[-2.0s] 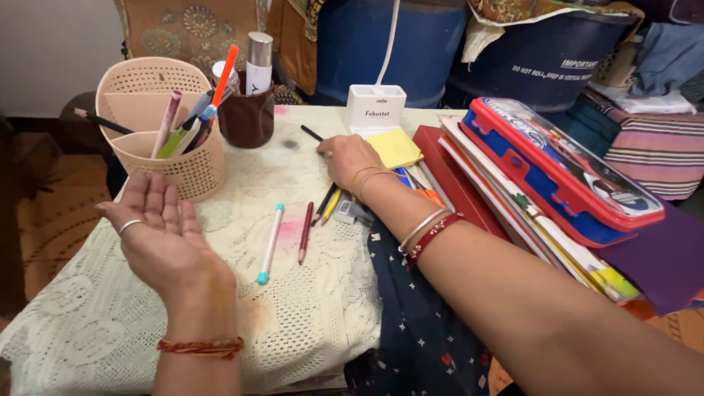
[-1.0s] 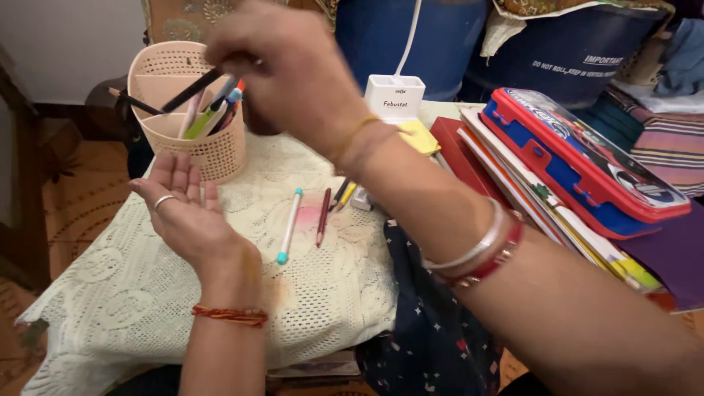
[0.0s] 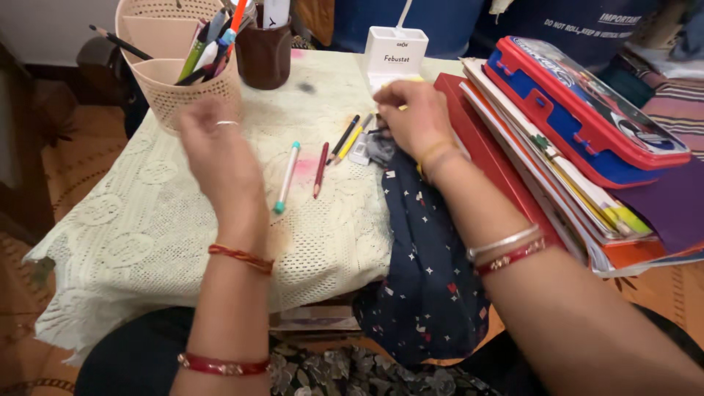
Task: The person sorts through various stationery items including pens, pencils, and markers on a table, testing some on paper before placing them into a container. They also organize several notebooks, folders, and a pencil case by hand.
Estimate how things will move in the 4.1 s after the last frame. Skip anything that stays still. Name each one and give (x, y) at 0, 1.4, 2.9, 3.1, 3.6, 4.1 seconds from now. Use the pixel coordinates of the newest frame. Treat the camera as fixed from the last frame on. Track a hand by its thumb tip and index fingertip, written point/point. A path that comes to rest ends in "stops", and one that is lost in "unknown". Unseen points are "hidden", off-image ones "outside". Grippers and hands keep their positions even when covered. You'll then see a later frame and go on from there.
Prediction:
yellow and dark pencils: (348, 140) (330, 151) outside (170, 16) (165, 51) (154, 58)
pink perforated pen holder: (181, 75) (181, 75) (172, 72) (175, 74) (168, 80) (169, 76)
left hand: (219, 100)/(218, 100) (259, 107)/(231, 82) (166, 107)/(135, 76) (137, 106)/(114, 71) (121, 86)/(123, 71) (112, 79)/(135, 73)
right hand: (384, 109)/(378, 101) (338, 159)/(331, 150) outside outside (159, 53)/(165, 17) (168, 48)/(160, 46)

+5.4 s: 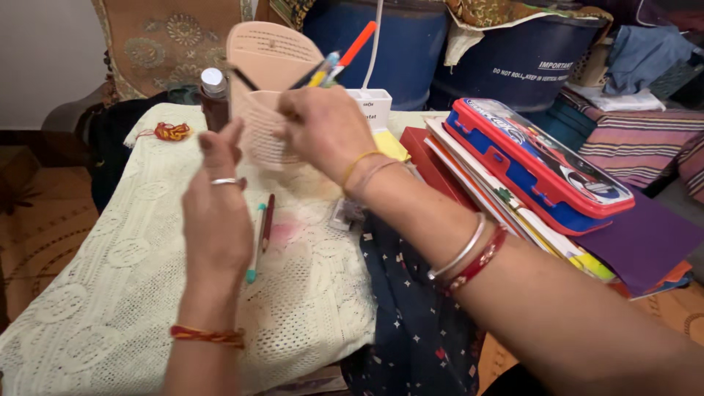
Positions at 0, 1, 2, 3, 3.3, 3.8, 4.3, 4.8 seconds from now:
pink perforated pen holder: (275, 99) (296, 101) stops
yellow sticky note pad: (389, 146) (389, 146) (386, 147) (358, 110) (362, 116) (352, 115) stops
light blue sticky note pad: hidden hidden hidden (378, 149) (378, 149) (378, 149) (361, 143) (359, 121)
left hand: (204, 138)/(240, 124) (227, 150)/(250, 145) (259, 170)/(264, 170) (236, 169)/(252, 168) (241, 167)/(253, 168) (235, 164)/(253, 163) stops
right hand: (279, 126)/(282, 115) (308, 112)/(299, 100) (355, 167)/(367, 172) (388, 99)/(382, 92) (389, 100)/(382, 96) (380, 144)/(376, 132) (370, 143)/(366, 135) (362, 124)/(354, 120)

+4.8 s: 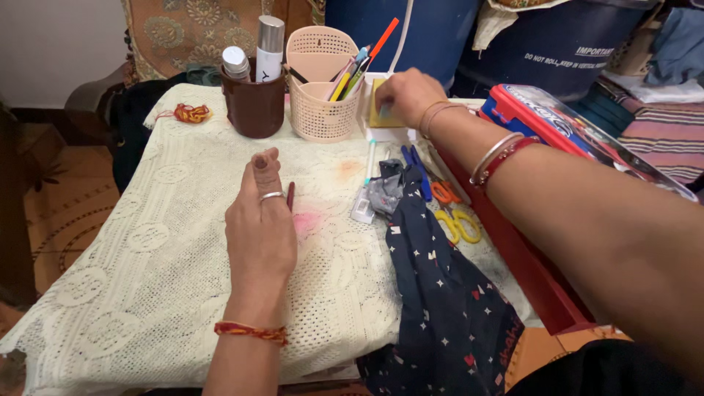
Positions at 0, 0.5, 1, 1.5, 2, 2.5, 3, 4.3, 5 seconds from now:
yellow sticky note pad: (380, 101) (380, 101) (380, 101) (380, 97) (382, 115) (393, 106) (389, 91) (385, 105) (385, 105)
light blue sticky note pad: (385, 110) (381, 125) (381, 125) (381, 125) (381, 125) (380, 111) (386, 135) stops
blue pens: (417, 172) (417, 172) (413, 157) (410, 143) (411, 159) (410, 160) (404, 154) hidden (413, 153)
right hand: (387, 113)/(379, 108) (401, 100)/(393, 97) (410, 150)/(407, 138) (393, 118)/(389, 88) (391, 138)/(394, 126) (394, 143)/(389, 113) (391, 129)/(386, 105) (396, 83)/(408, 63) (391, 110)/(400, 92)

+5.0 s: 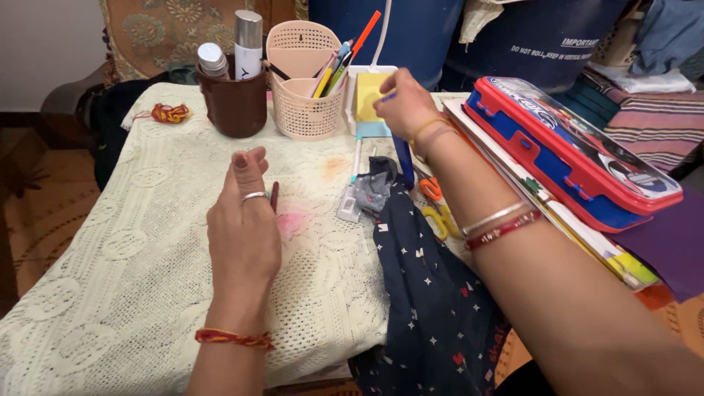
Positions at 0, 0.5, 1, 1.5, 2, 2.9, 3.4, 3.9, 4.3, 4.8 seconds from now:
blue pens: (401, 148) (400, 144) (308, 26) (315, 68) stops
slim gray metal tool: hidden hidden (411, 165) (411, 165) hidden hidden (381, 142) (289, 47) (288, 60) (291, 63)
right hand: (379, 106)/(388, 87) (372, 99)/(371, 90) outside/(327, 8) (372, 55)/(366, 42) (400, 178)/(398, 162) (411, 166)/(398, 145) (373, 112)/(381, 101) (311, 22)/(315, 21) (305, 42)/(302, 26) (388, 169)/(396, 154)

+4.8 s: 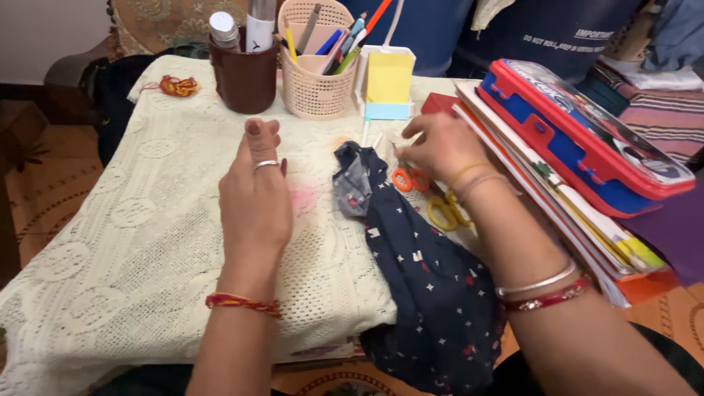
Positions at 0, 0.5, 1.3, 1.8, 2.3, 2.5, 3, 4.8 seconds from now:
orange-handled scissors: (407, 176) (406, 181) (431, 125) (351, 75) (315, 61) stops
yellow-handled scissors: (445, 209) (445, 209) (445, 209) (445, 209) (445, 209) (445, 209) (440, 189) (309, 41)
left hand: (252, 123)/(275, 126) (252, 121)/(275, 126) (253, 121)/(276, 127) (253, 121)/(276, 125) (255, 122)/(276, 128) (254, 122)/(276, 126) (268, 123)/(276, 122) (229, 123)/(231, 117)
right hand: (398, 150)/(406, 135) (400, 174)/(408, 148) (432, 106)/(432, 104) (322, 32)/(321, 33) (398, 103)/(396, 89) (416, 183)/(419, 164) (412, 162)/(407, 147) (340, 36)/(348, 30)

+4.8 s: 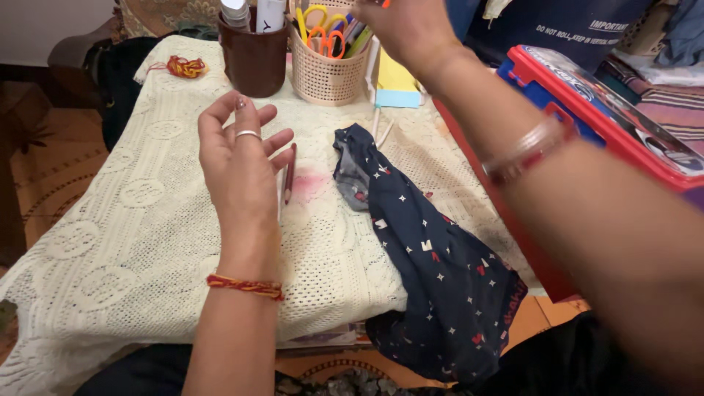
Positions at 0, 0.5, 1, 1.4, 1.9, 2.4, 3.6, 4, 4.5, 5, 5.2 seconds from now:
navy patterned cloth: (435, 259) (432, 259) (425, 274) (432, 279) (446, 280) (448, 264) stops
white marker with teal ends: (376, 121) (397, 143) (401, 149) (434, 120) (455, 114) (434, 120) outside (346, 5) (390, 14) stops
left hand: (242, 101)/(243, 96) (363, 157)/(327, 112) (397, 189)/(359, 192) (396, 193)/(361, 193) (387, 163)/(374, 153) (395, 133)/(396, 124) outside (322, 4)/outside (330, 62)/(332, 44) (298, 166)/(263, 168) (299, 168)/(272, 163)
right hand: (354, 17)/(362, 10) (398, 155)/(392, 145) (405, 154)/(404, 143) (430, 124)/(436, 116) (463, 108)/(471, 108) (456, 103)/(446, 104) (400, 143)/(395, 141) (401, 144)/(397, 143) (407, 146)/(399, 144) (404, 147)/(394, 144) (403, 148)/(393, 145)

